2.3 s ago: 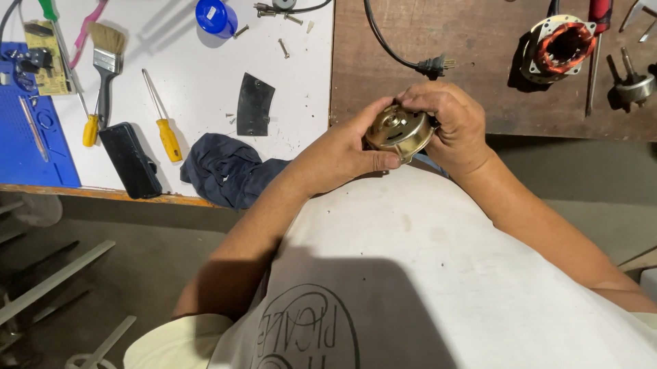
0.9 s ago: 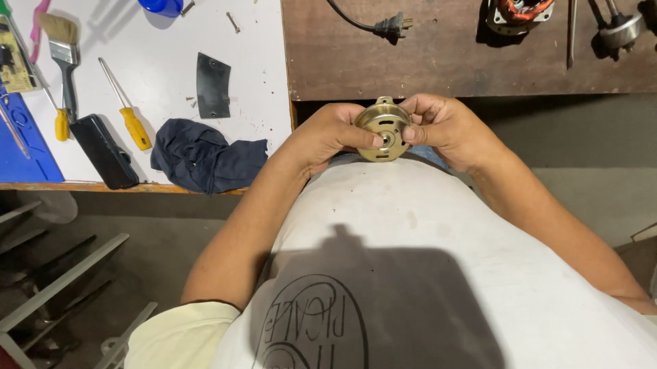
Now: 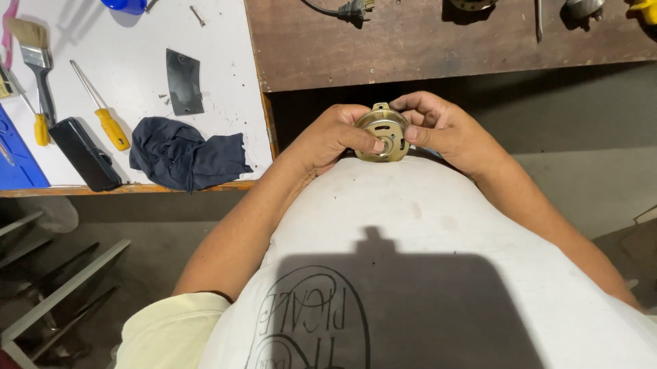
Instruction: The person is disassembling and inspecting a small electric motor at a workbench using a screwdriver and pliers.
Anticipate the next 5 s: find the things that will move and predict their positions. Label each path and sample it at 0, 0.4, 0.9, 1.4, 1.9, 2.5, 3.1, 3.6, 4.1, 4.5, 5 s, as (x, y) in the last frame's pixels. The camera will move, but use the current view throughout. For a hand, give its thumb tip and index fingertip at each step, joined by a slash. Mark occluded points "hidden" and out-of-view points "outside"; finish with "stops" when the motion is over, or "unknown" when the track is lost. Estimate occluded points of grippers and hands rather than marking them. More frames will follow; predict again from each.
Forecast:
round brass-colored motor end cover: (382, 135) (380, 113) (387, 96) (408, 86) (422, 92) (419, 98) (421, 100) (426, 100) (435, 94) (450, 100) (450, 96)
pliers with yellow and black handles: (646, 10) (646, 10) (638, 4) (542, 91) (520, 93) (516, 96) (515, 86) (647, 18) outside stops
left hand: (382, 150)/(383, 131) (386, 124)/(385, 110) (395, 98)/(389, 89) (418, 94)/(407, 93) (429, 100)/(411, 106) (428, 107)/(416, 107) (428, 102)/(418, 100) (411, 81)/(426, 86) (419, 78)/(430, 85) (457, 81)/(458, 79) (468, 113)/(451, 77)
right hand: (400, 134)/(392, 109) (470, 109)/(471, 94) (625, 41)/outside (549, 119)/(577, 66) (530, 124)/(545, 66) (519, 118)/(543, 65) (525, 119)/(533, 65) (620, 51)/outside (624, 29)/outside (471, 96)/(461, 64) (467, 101)/(459, 58)

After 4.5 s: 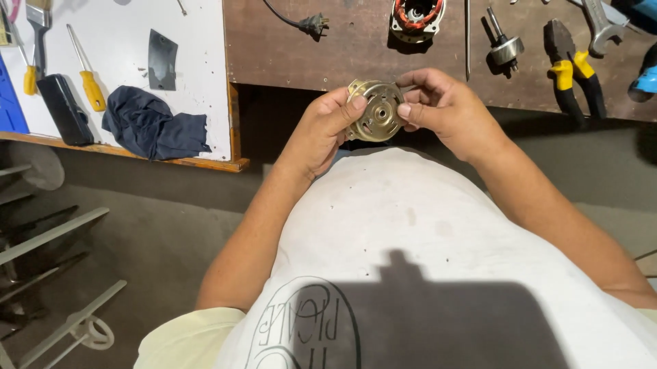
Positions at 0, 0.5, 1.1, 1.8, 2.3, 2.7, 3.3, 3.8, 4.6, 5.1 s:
round brass-colored motor end cover: (375, 112) (377, 109) (378, 106) (342, 85) (308, 59) (298, 42) (288, 29) (284, 22) (285, 24) (284, 28)
left hand: (369, 93)/(379, 94) (384, 125)/(377, 92) (391, 148)/(375, 70) (304, 64)/(363, 88) (279, 36)/(326, 59) (274, 23)/(320, 33) (267, 16)/(311, 9) (269, 2)/(300, 4) outside/(303, 20) outside/(295, 24)
right hand: (396, 113)/(395, 85) (392, 117)/(394, 80) (396, 99)/(391, 82) (453, 101)/(455, 84) (415, 76)/(412, 77) (429, 72)/(427, 84) stops

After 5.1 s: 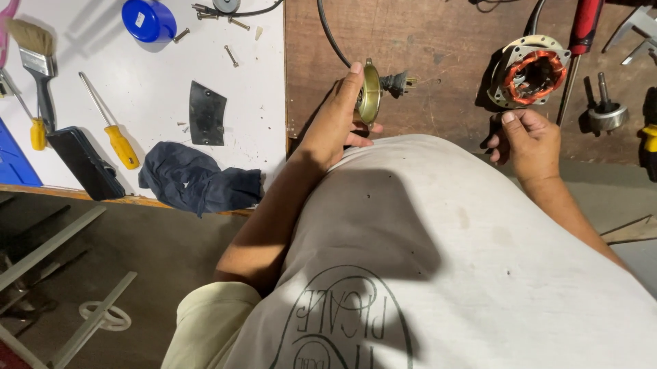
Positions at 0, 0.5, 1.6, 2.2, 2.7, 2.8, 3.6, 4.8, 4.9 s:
round brass-colored motor end cover: (370, 94) (367, 97) (380, 104) (381, 104) (380, 106) (384, 109) (446, 190) (513, 219) (515, 218)
left hand: (356, 64)/(370, 75) (354, 67)/(374, 83) (370, 88)/(375, 74) (364, 85)/(392, 84) (357, 77)/(398, 97) (360, 80)/(402, 101) (438, 181)/(465, 151) (542, 243)/(523, 188) (540, 241)/(522, 189)
right hand: (504, 113)/(499, 126) (505, 112)/(500, 123) (507, 109)/(502, 122) (506, 110)/(500, 122) (502, 109)/(496, 118) (499, 109)/(493, 116) (480, 108)/(472, 109) (499, 214)/(492, 179) (499, 213)/(490, 176)

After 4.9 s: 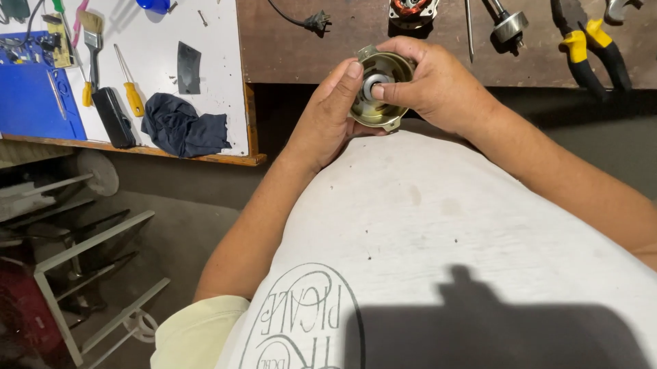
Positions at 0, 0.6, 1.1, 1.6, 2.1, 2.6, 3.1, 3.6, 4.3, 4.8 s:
round brass-colored motor end cover: (380, 89) (385, 93) (388, 95) (390, 99) (392, 98) (388, 103) (390, 112) (385, 119) (380, 113) (382, 105)
left hand: (356, 64)/(384, 63) (364, 61)/(389, 71) (371, 66)/(393, 73) (374, 64)/(395, 76) (368, 61)/(398, 75) (366, 73)/(395, 73) (370, 93)/(383, 80) (369, 102)/(381, 87) (356, 93)/(379, 87) (357, 86)/(377, 69)
right hand: (370, 90)/(364, 62) (377, 94)/(366, 65) (381, 94)/(367, 63) (390, 117)/(369, 66) (396, 107)/(376, 66) (388, 113)/(376, 76) (387, 121)/(381, 91) (387, 123)/(381, 105) (383, 124)/(380, 96) (384, 117)/(377, 79)

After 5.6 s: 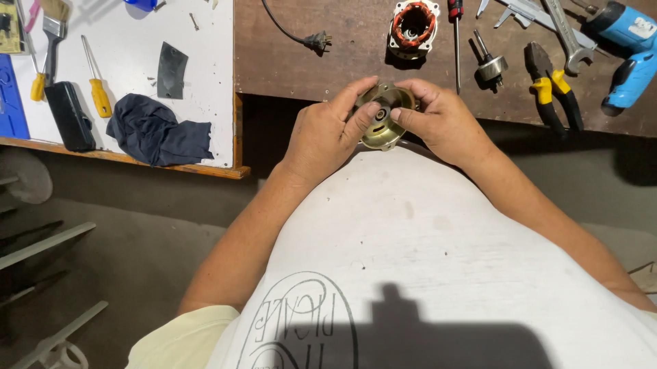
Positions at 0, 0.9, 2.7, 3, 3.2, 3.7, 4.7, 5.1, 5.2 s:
round brass-colored motor end cover: (384, 117) (373, 140) outside outside outside (476, 259) (302, 311) (236, 306) (236, 308)
left hand: (374, 109)/(375, 82) (393, 158)/(397, 92) outside outside outside (467, 259)/(460, 229) (289, 323)/(282, 305) (221, 321)/(218, 298) (219, 322)/(220, 299)
right hand: (390, 118)/(382, 92) (389, 134)/(380, 119) unknown

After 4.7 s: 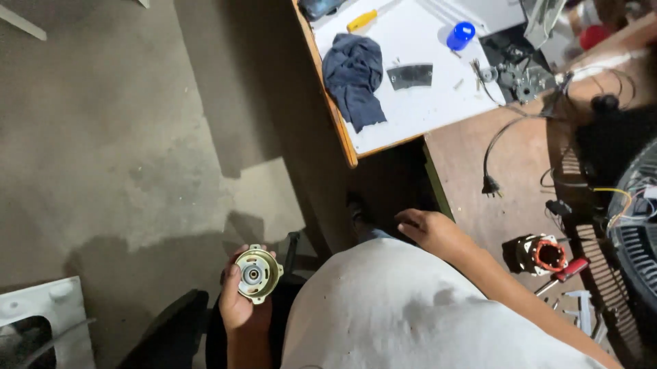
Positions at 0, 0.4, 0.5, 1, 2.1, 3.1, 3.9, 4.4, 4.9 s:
round brass-colored motor end cover: (255, 274) (247, 207) (239, 206) (188, 156) (74, 86) (116, 105) (132, 71) stops
wooden tool drawer: hidden hidden hidden hidden (309, 51) (317, 88) (283, 70) (281, 64) (281, 64)
left hand: (237, 268)/(245, 249) (227, 200)/(238, 183) (218, 197)/(231, 184) (169, 144)/(188, 139) (45, 65)/(77, 78) (109, 91)/(128, 110) (131, 58)/(147, 83) stops
right hand: (402, 225)/(398, 219) (382, 143)/(379, 143) (371, 143)/(368, 144) (328, 123)/(330, 123) (284, 93)/(300, 96) (297, 107)/(311, 114) (238, 99)/(257, 98) (263, 104)/(265, 107) (284, 86)/(296, 85)

